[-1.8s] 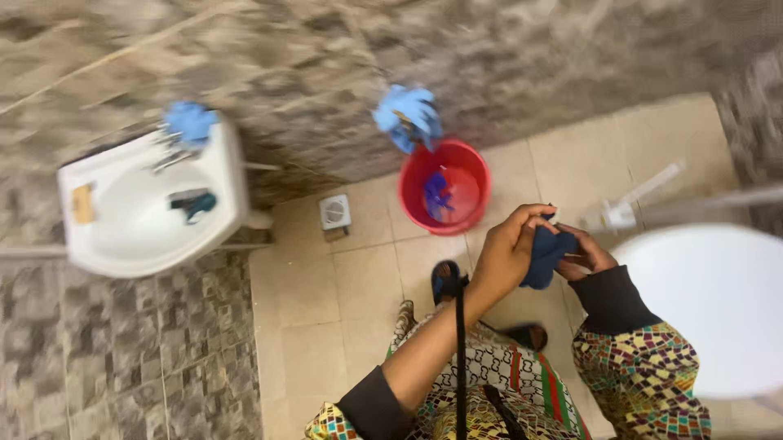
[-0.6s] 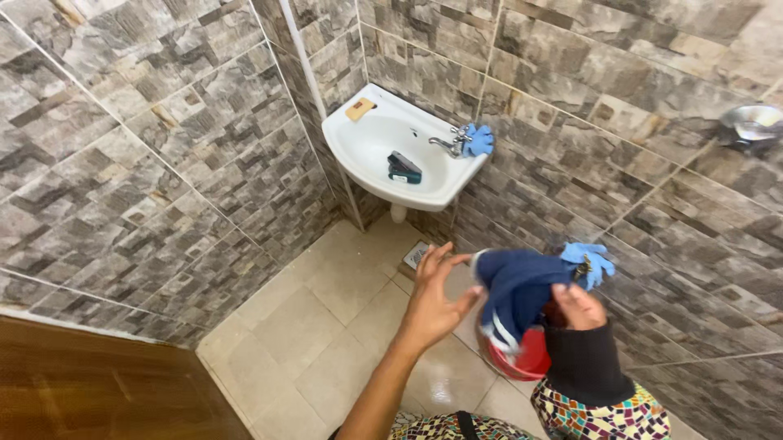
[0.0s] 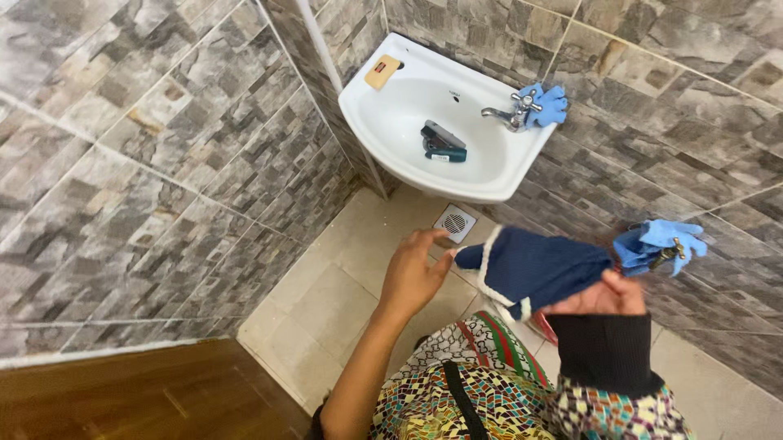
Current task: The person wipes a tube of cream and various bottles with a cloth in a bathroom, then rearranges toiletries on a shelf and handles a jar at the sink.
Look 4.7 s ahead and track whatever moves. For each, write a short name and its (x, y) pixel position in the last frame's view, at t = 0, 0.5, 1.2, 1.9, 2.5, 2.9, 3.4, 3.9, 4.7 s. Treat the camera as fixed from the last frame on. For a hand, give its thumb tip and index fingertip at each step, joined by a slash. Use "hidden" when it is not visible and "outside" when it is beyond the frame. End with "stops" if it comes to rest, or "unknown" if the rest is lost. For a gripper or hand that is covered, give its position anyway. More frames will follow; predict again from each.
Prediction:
dark blue cloth with white trim: (538, 269) (468, 159) (530, 209) (505, 246) (437, 327) (443, 389) outside outside outside
teal roll-on deodorant bottle: (445, 154) (445, 154) (474, 169) (486, 201) (453, 288) (463, 340) outside outside outside
left hand: (452, 254)/(446, 231) (443, 167)/(437, 156) (467, 186)/(464, 173) (483, 194)/(491, 183) (486, 281)/(464, 297) (490, 340)/(468, 358) (564, 437)/(543, 425) outside outside
right hand: (613, 269)/(561, 243) (487, 176)/(483, 159) (539, 207)/(552, 214) (504, 253)/(521, 255) (431, 298)/(424, 331) (408, 369)/(438, 407) outside outside outside

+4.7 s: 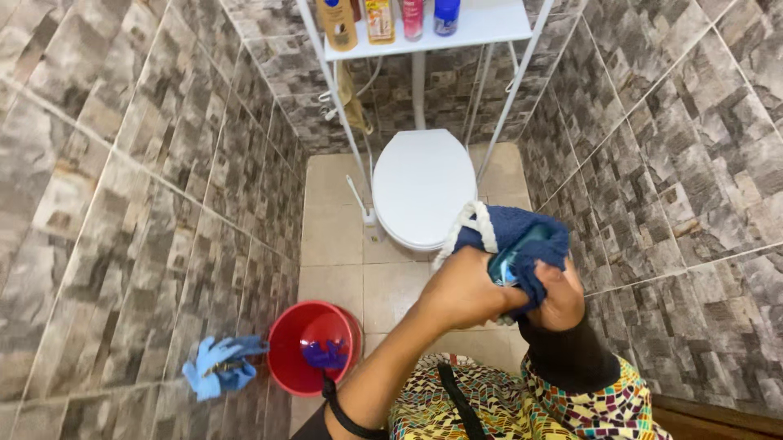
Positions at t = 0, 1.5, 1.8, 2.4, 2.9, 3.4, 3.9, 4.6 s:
dark blue cloth with white trim: (514, 240) (563, 153) (573, 146) (521, 180) (541, 173) (534, 160) (520, 162) (526, 204)
teal roll-on deodorant bottle: (515, 258) (561, 171) (551, 182) (447, 136) (466, 165) (504, 181) (495, 183) hidden
left hand: (521, 298)/(513, 294) (593, 196)/(593, 196) (580, 199)/(575, 210) (466, 147)/(484, 131) (492, 140)/(517, 136) (524, 172)/(520, 131) (515, 175)/(502, 158) (510, 239)/(494, 245)
right hand: (541, 266)/(528, 237) (561, 178)/(551, 180) (563, 144)/(550, 153) (558, 216)/(532, 158) (516, 198)/(520, 147) (520, 161)/(499, 147) (499, 171)/(480, 163) (503, 189)/(503, 183)

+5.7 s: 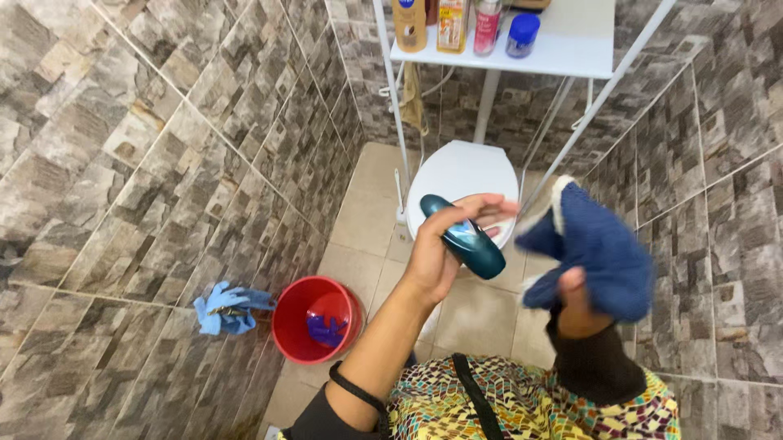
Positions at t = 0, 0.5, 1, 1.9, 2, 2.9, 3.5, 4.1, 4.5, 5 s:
dark blue cloth with white trim: (593, 254) (618, 273) (657, 214) (625, 264) (630, 285) (572, 207) (536, 224) (530, 241) (541, 236) (552, 258)
teal roll-on deodorant bottle: (462, 237) (546, 255) (595, 160) (581, 221) (588, 244) (590, 230) (577, 240) (602, 247) (627, 224) (617, 215)
left hand: (465, 210)/(495, 202) (551, 229)/(609, 219) (625, 165)/(599, 168) (586, 204)/(589, 236) (601, 230)/(591, 261) (543, 183)/(564, 181) (526, 210)/(522, 197) (515, 197)/(519, 177) (556, 228)/(532, 174) (568, 222)/(566, 200)
right hand: (547, 255)/(548, 218) (623, 259)/(579, 244) (616, 206)/(624, 177) outside/(668, 166) (685, 228)/(615, 174) (566, 242)/(585, 216) (558, 247)/(583, 218) (585, 254)/(619, 229) (614, 235)/(644, 209) (665, 229)/(637, 198)

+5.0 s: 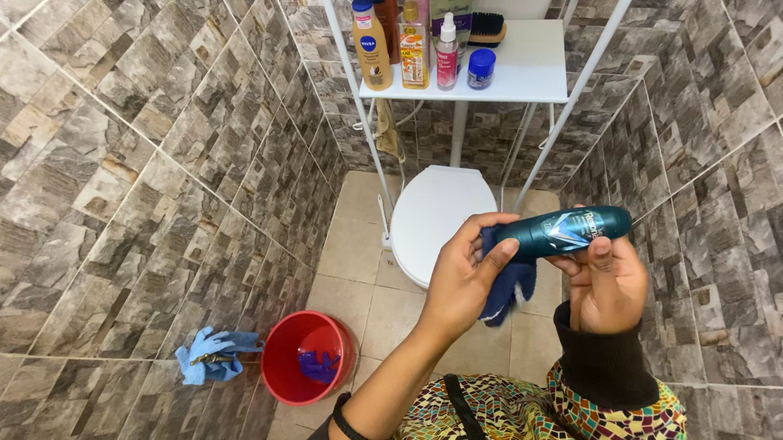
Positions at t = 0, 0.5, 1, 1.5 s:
dark blue cloth with white trim: (507, 279) (493, 263) (503, 279) (509, 295)
teal roll-on deodorant bottle: (563, 232) (543, 231) (540, 235) (553, 242)
left hand: (515, 244)/(515, 221) (524, 246)/(507, 226) (528, 259)/(504, 222) (543, 268)/(533, 224)
right hand: (608, 242)/(584, 213) (575, 240)/(565, 215) (565, 242)/(560, 211) (591, 251)/(574, 227)

